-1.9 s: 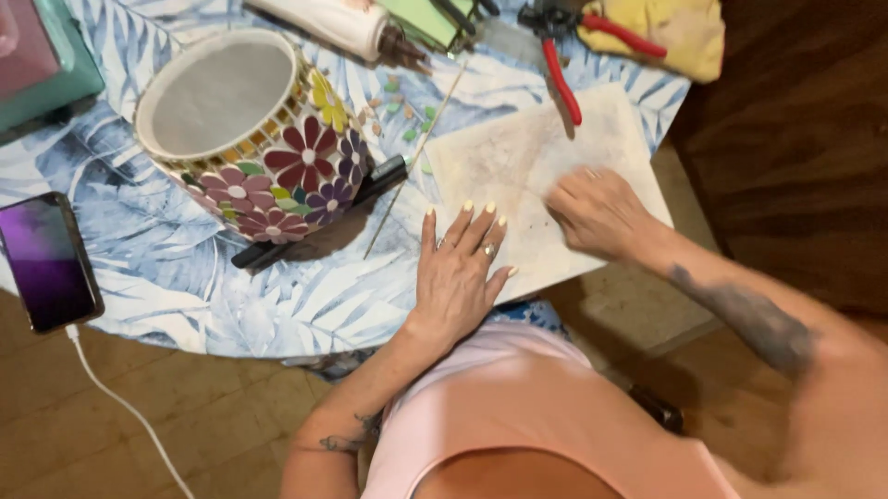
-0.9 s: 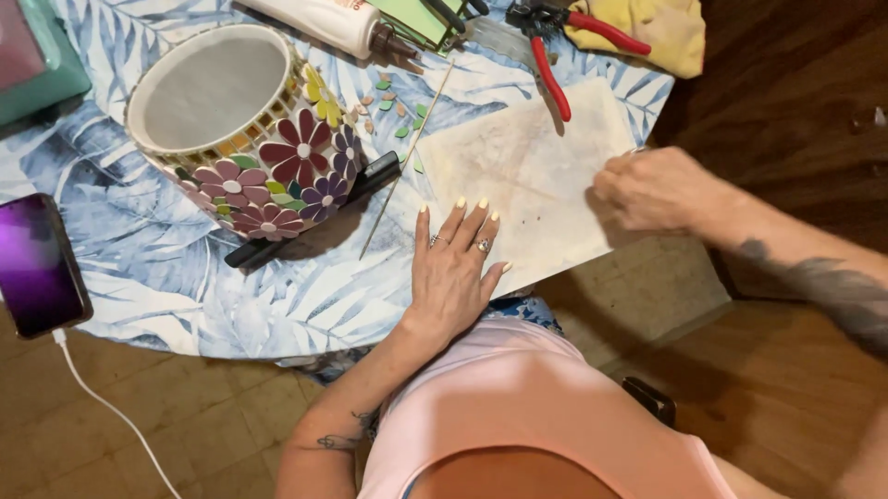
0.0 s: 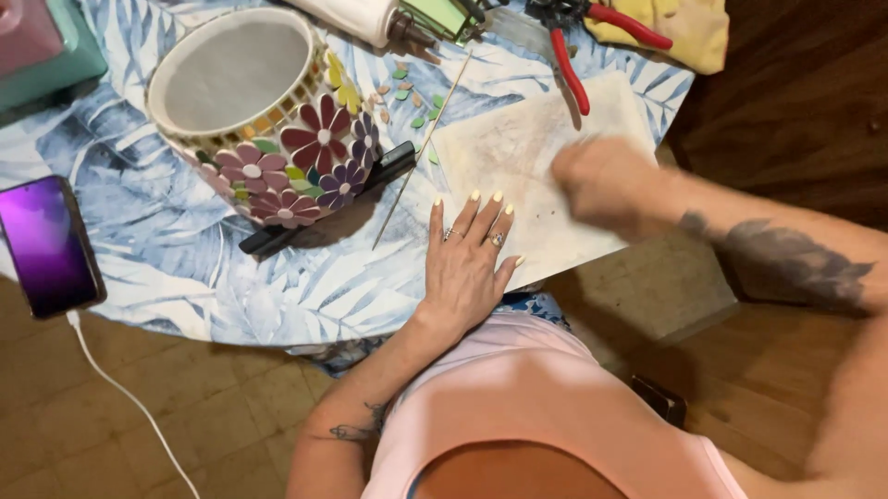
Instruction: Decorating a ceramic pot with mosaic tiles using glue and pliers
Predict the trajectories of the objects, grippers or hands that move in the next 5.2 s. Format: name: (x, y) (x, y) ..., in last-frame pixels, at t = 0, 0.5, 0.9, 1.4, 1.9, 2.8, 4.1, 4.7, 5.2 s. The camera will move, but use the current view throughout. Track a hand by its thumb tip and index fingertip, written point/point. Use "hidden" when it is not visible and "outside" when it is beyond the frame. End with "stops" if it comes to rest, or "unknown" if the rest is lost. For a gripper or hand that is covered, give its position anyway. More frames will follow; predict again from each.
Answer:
small dark green mosaic tile: hidden hidden (469, 205) (458, 211) (451, 213) hidden hidden (386, 239) (364, 238)
left hand: (519, 257)/(511, 212) (474, 233)/(479, 198) (457, 216)/(469, 195) (442, 218)/(459, 198) (430, 222)/(444, 200) (488, 236)/(485, 208) (486, 252)/(477, 210) (380, 250)/(377, 223) (352, 256)/(342, 233)
right hand: (569, 185)/(571, 184) (495, 211)/(491, 230) (476, 200)/(458, 214) (467, 204)/(454, 229) (464, 211)/(445, 228) (511, 196)/(515, 212) (515, 218)/(518, 219) (386, 229)/(389, 248) (367, 229)/(370, 243)

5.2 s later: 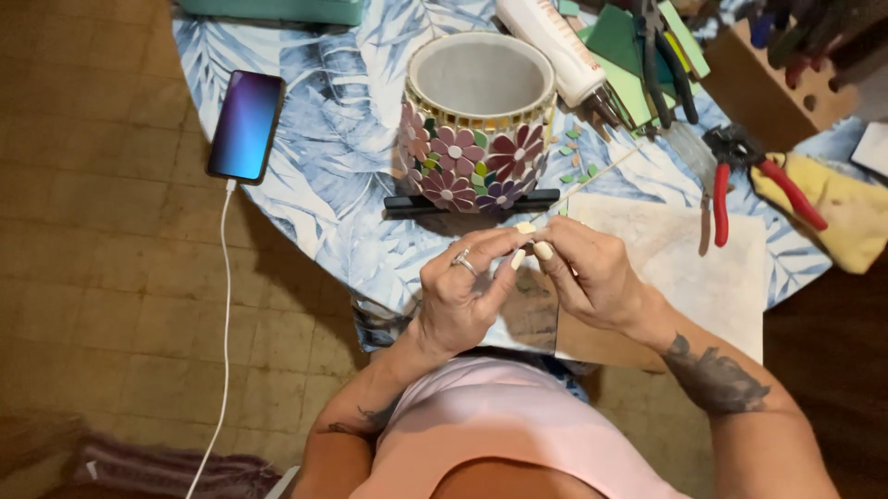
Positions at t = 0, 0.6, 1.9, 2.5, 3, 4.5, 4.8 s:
small dark green mosaic tile: (531, 248) (503, 231) (492, 220) (493, 218) (497, 220) stops
left hand: (515, 257)/(523, 236) (488, 237)/(490, 226) (476, 228)/(478, 217) (476, 226)/(481, 215) (480, 226)/(483, 215) (496, 218)/(496, 203) (498, 216)/(493, 215)
right hand: (540, 243)/(526, 254) (513, 221)/(515, 252) (504, 216)/(501, 222) (509, 215)/(507, 217) (511, 216)/(510, 218) (511, 211)/(506, 216) (518, 206)/(505, 215)

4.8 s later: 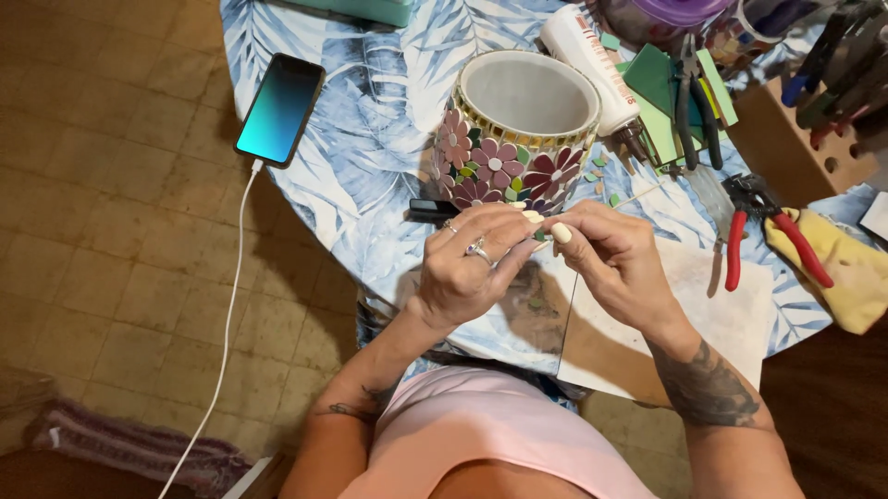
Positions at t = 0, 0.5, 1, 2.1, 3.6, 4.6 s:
small dark green mosaic tile: (540, 236) (542, 239) (534, 226) (529, 149) (532, 148) (525, 148)
left hand: (540, 233)/(535, 231) (543, 234)/(531, 238) (533, 214)/(522, 217) (487, 178)/(488, 166) (517, 183)/(516, 150) (517, 183)/(516, 150)
right hand: (558, 226)/(542, 233) (552, 240)/(554, 234) (540, 226)/(544, 221) (542, 149)/(544, 157) (540, 151)/(543, 151) (537, 152)/(537, 152)

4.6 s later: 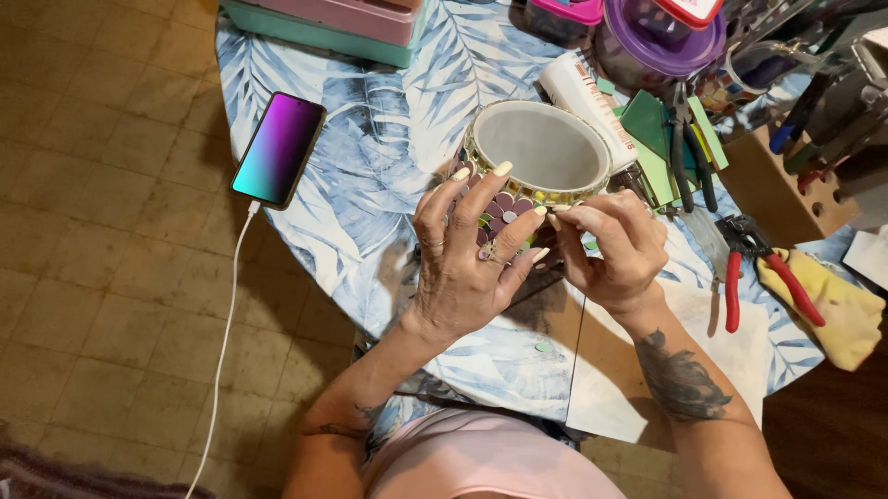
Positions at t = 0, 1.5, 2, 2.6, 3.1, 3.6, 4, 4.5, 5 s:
left hand: (539, 243)/(541, 214) (524, 231)/(525, 200) (516, 224)/(535, 180) (523, 228)/(537, 184) (529, 219)/(534, 184) (533, 215)/(535, 188) (523, 218)/(535, 189) stops
right hand: (560, 213)/(560, 213) (584, 190)/(612, 179) (556, 265)/(561, 227) (564, 258)/(553, 218) (565, 260)/(561, 220) (564, 268)/(561, 226) (568, 253)/(554, 219) (565, 224)/(575, 208) (568, 207)/(578, 210)

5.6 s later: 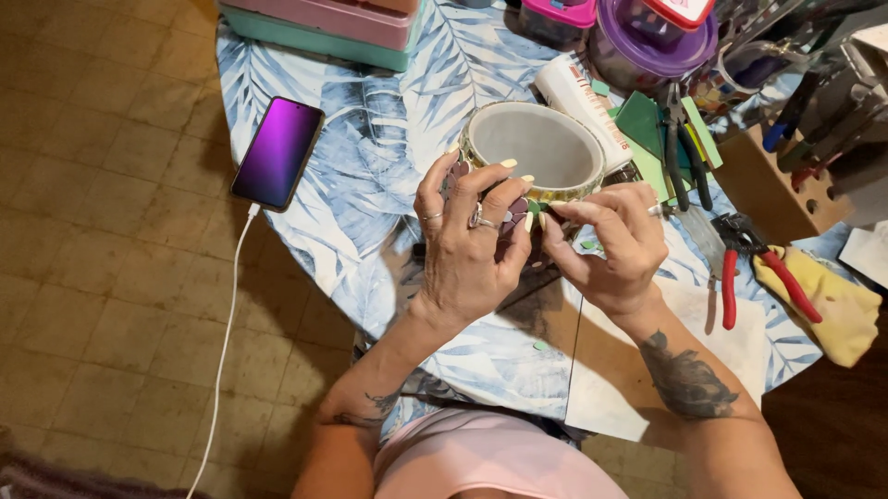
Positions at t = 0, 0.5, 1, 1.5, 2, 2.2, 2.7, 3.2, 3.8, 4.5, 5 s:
left hand: (520, 218)/(527, 187) (520, 218)/(528, 186) (520, 217)/(527, 185) (519, 216)/(526, 185) (520, 216)/(526, 188) (521, 216)/(527, 186) (520, 217)/(526, 186) (521, 217)/(525, 186) (553, 202)/(549, 185) (566, 204)/(545, 188) (539, 177)/(535, 156)
right hand: (548, 211)/(562, 209) (544, 208)/(560, 214) (544, 209)/(562, 209) (544, 210)/(563, 209) (550, 207)/(567, 211) (554, 206)/(565, 208) (554, 199)/(579, 203) (551, 200)/(582, 195) (641, 280)/(655, 285) (637, 331)/(643, 332) (615, 331)/(620, 337)

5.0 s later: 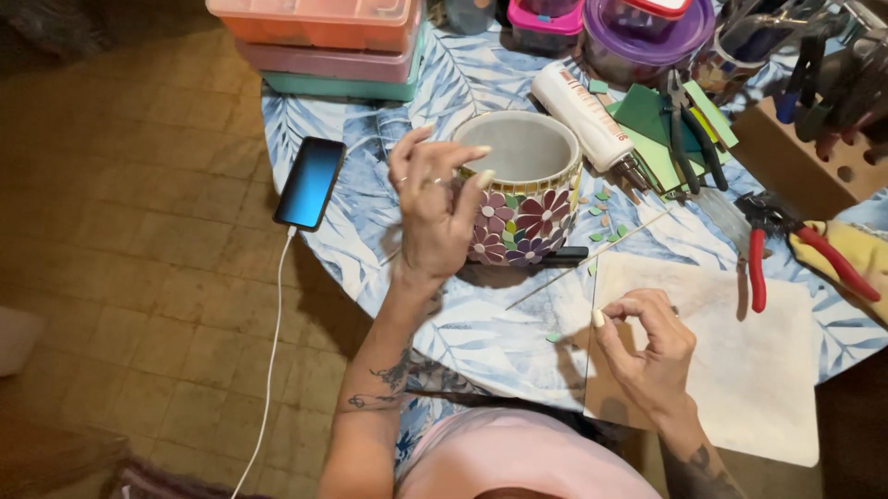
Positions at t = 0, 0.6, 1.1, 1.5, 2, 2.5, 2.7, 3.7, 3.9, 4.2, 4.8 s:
left hand: (491, 171)/(485, 153) (456, 269)/(458, 253) (469, 271)/(470, 260) (476, 269)/(477, 259) (485, 265)/(489, 254) (475, 247)/(478, 229) (468, 244)/(471, 226) stops
right hand: (600, 311)/(606, 317) (541, 333)/(549, 342) (529, 341)/(537, 351) (528, 341)/(535, 349) (532, 343)/(540, 351) (553, 260)/(547, 244) (526, 226)/(527, 215) (517, 213)/(505, 206) (506, 208)/(493, 205) (507, 209)/(496, 209) (535, 199)/(521, 199)

